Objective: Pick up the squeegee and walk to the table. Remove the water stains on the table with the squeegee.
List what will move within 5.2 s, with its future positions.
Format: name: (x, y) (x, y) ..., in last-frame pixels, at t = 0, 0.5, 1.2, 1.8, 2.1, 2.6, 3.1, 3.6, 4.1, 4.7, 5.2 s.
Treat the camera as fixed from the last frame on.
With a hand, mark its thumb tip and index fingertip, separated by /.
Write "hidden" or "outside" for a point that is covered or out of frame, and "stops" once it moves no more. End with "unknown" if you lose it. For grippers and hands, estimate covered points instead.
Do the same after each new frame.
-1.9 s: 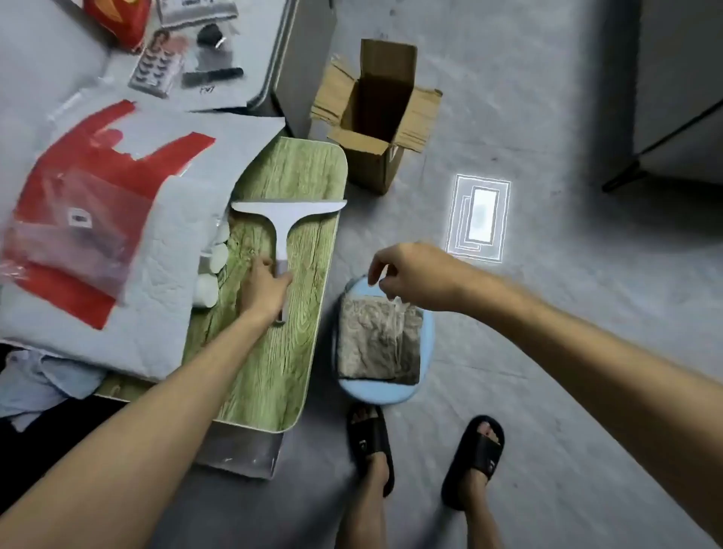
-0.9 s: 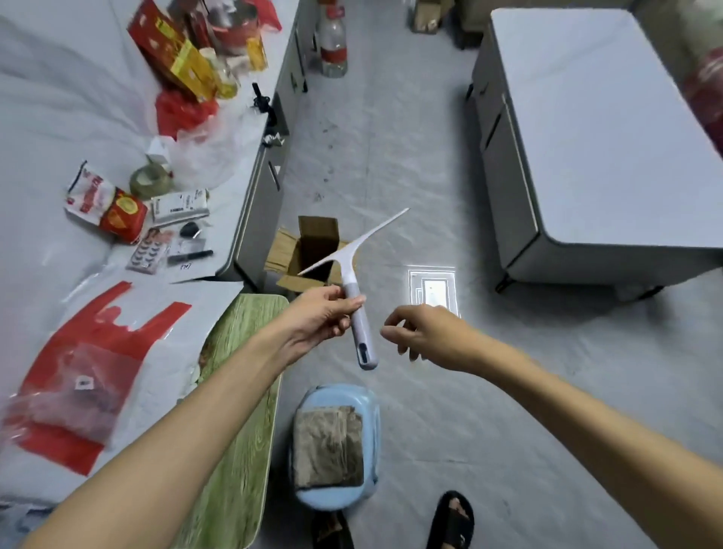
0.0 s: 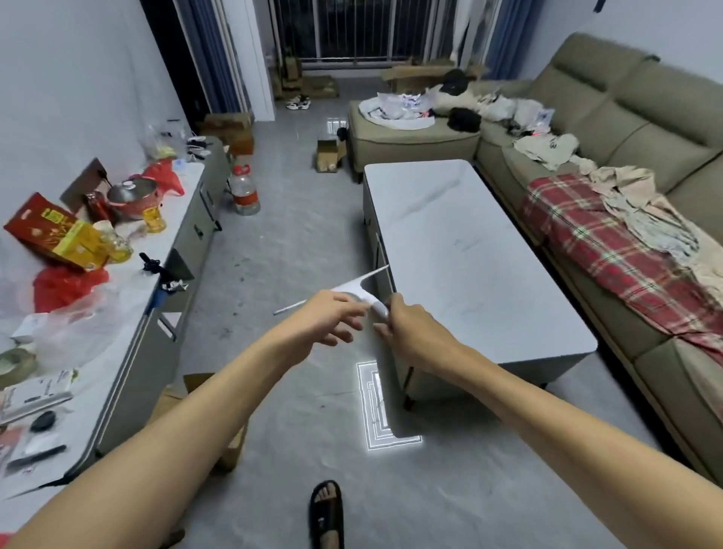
white squeegee: (364, 294) (403, 183) (410, 123) (431, 119) (451, 133) (464, 145) (453, 153) (461, 150) (453, 151) (452, 160) (463, 159)
left hand: (366, 299)/(367, 309) (384, 171)/(380, 177) (393, 115)/(390, 118) (415, 111)/(414, 113) (420, 132)/(421, 133) (417, 163)/(419, 164) stops
right hand: (379, 316)/(386, 308) (419, 197)/(421, 201) (417, 128)/(417, 136) (433, 124)/(431, 129) (449, 136)/(450, 141) (460, 151)/(460, 149) (449, 157)/(454, 156) (458, 155)/(462, 154) (452, 154)/(456, 154) (447, 161)/(450, 163) (457, 163)/(462, 164)

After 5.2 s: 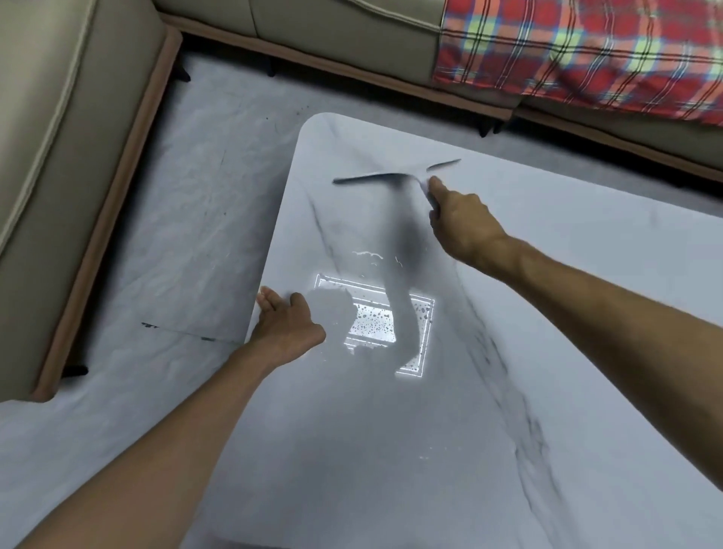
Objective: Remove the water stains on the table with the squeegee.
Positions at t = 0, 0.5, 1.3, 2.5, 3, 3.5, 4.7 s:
white squeegee: (416, 174) (346, 177) (304, 312) (373, 374) (251, 497) (355, 455) (334, 514)
left hand: (306, 336)/(296, 312) (254, 333)/(244, 334) (237, 354)/(240, 353) (256, 410)/(252, 402) (220, 451)/(214, 456) (244, 489)/(242, 492) (264, 542)/(263, 517)
right hand: (443, 220)/(433, 193) (381, 213)/(372, 182) (359, 324)/(328, 301) (438, 373)/(405, 357) (312, 468)/(271, 467) (425, 444)/(388, 430) (410, 484)/(362, 492)

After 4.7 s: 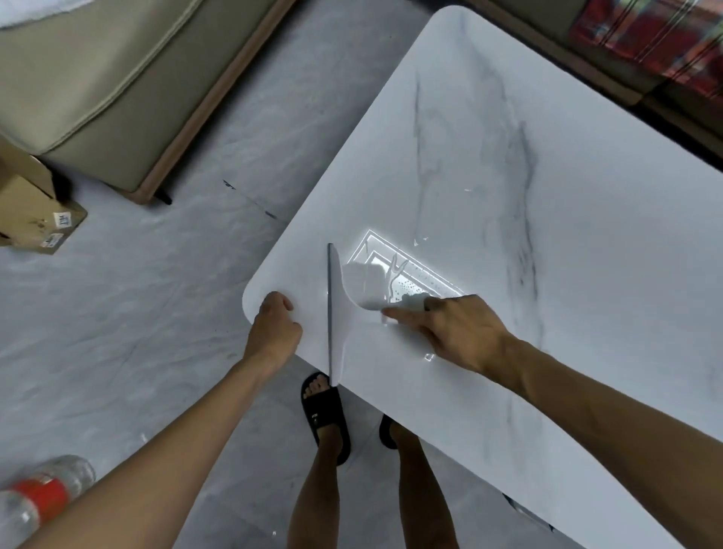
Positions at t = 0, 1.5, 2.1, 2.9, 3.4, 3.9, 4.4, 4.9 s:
white squeegee: (352, 315) (306, 283) (494, 224) (556, 153) (567, 127) (612, 57) (655, 107) (604, 140)
left hand: (285, 325)/(291, 309) (279, 284)/(278, 276) (359, 245)/(357, 236) (422, 177)/(431, 162) (438, 168)/(428, 160) (445, 164)/(432, 155) (446, 166)/(435, 158) (439, 172)/(428, 167)
right hand: (422, 321)/(381, 305) (369, 280)/(335, 267) (553, 238)/(526, 220) (617, 180)/(600, 158) (605, 175)/(593, 153) (621, 99)/(617, 80) (671, 148)/(669, 131) (623, 170)/(616, 150)

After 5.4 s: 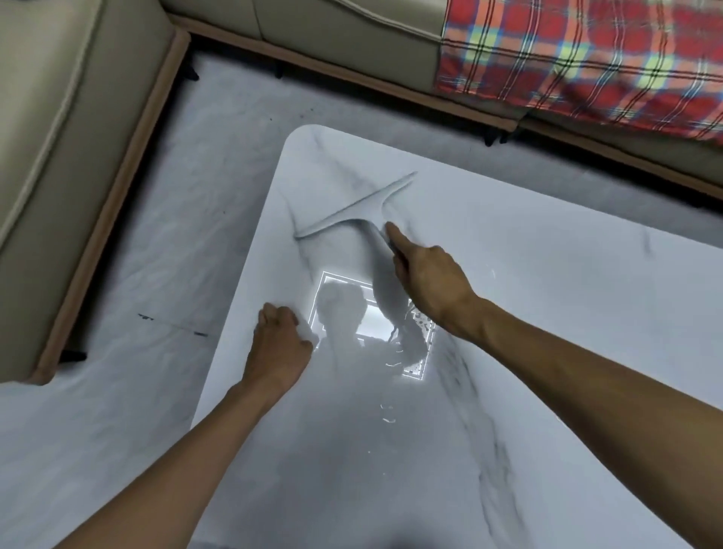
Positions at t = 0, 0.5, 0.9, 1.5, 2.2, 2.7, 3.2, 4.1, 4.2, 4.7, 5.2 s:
white squeegee: (372, 212) (470, 296) (401, 291) (403, 341) (502, 375) (302, 446) (478, 470) (340, 402) (409, 413) (287, 542) (492, 523)
left hand: (299, 337)/(293, 326) (317, 354)/(315, 338) (301, 361)/(306, 343) (297, 389)/(297, 373) (310, 425)/(312, 417) (268, 456)/(268, 445) (283, 474)/(285, 461) (244, 488)/(244, 473) (250, 483)/(249, 466) (234, 488)/(236, 484) (321, 531)/(323, 521)
right hand: (400, 252)/(388, 223) (522, 330)/(498, 298) (458, 317)/(437, 292) (450, 364)/(425, 336) (573, 407)/(551, 378) (362, 453)/(340, 428) (552, 511)/(526, 466) (416, 421)/(395, 397) (475, 443)/(456, 414) (350, 542)/(325, 514) outside/(536, 517)

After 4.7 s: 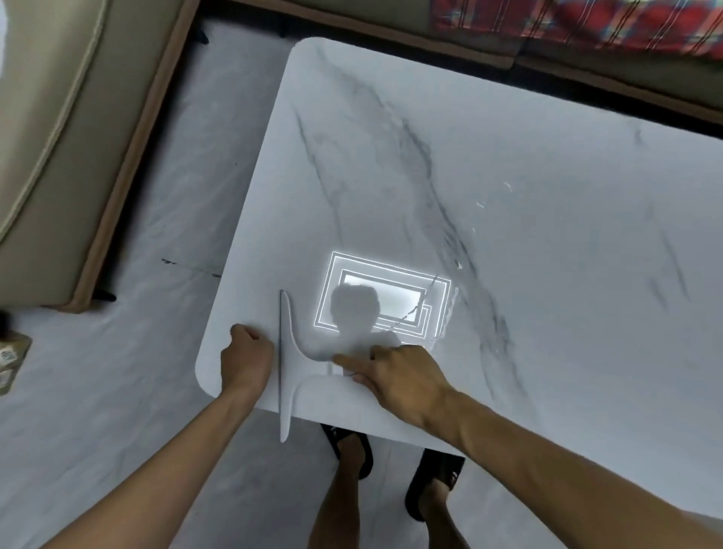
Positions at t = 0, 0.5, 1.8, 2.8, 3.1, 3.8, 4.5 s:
white squeegee: (303, 367) (488, 355) (414, 426) (547, 366) (344, 418) (496, 302) (512, 235)
left hand: (255, 342)/(257, 341) (334, 382)/(335, 376) (342, 413)/(345, 410) (367, 375)/(373, 374) (268, 418)/(267, 398) (338, 326)/(335, 308) (399, 256)/(395, 267)
right hand: (359, 369)/(336, 349) (558, 373)/(529, 349) (462, 420)/(433, 405) (609, 380)/(577, 358) (394, 401)/(364, 390) (572, 312)/(545, 293) (586, 239)/(545, 228)

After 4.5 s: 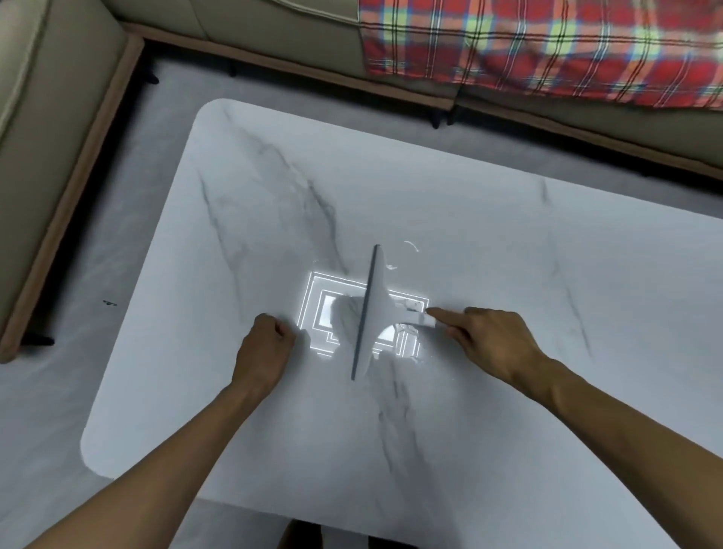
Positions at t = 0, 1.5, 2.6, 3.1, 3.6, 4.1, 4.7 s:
white squeegee: (386, 312) (480, 161) (440, 283) (436, 169) (488, 195) (502, 222) (534, 164)
left hand: (287, 326)/(281, 339) (336, 293)/(326, 288) (293, 331)/(290, 321) (352, 313)/(355, 303) (368, 301)/(356, 284) (375, 300)/(360, 284) (382, 329)/(385, 316)
right hand: (450, 323)/(425, 303) (492, 192)/(486, 178) (505, 299)/(473, 278) (469, 200)/(459, 180) (529, 220)/(517, 200) (546, 259)/(531, 240) (555, 193)/(550, 187)

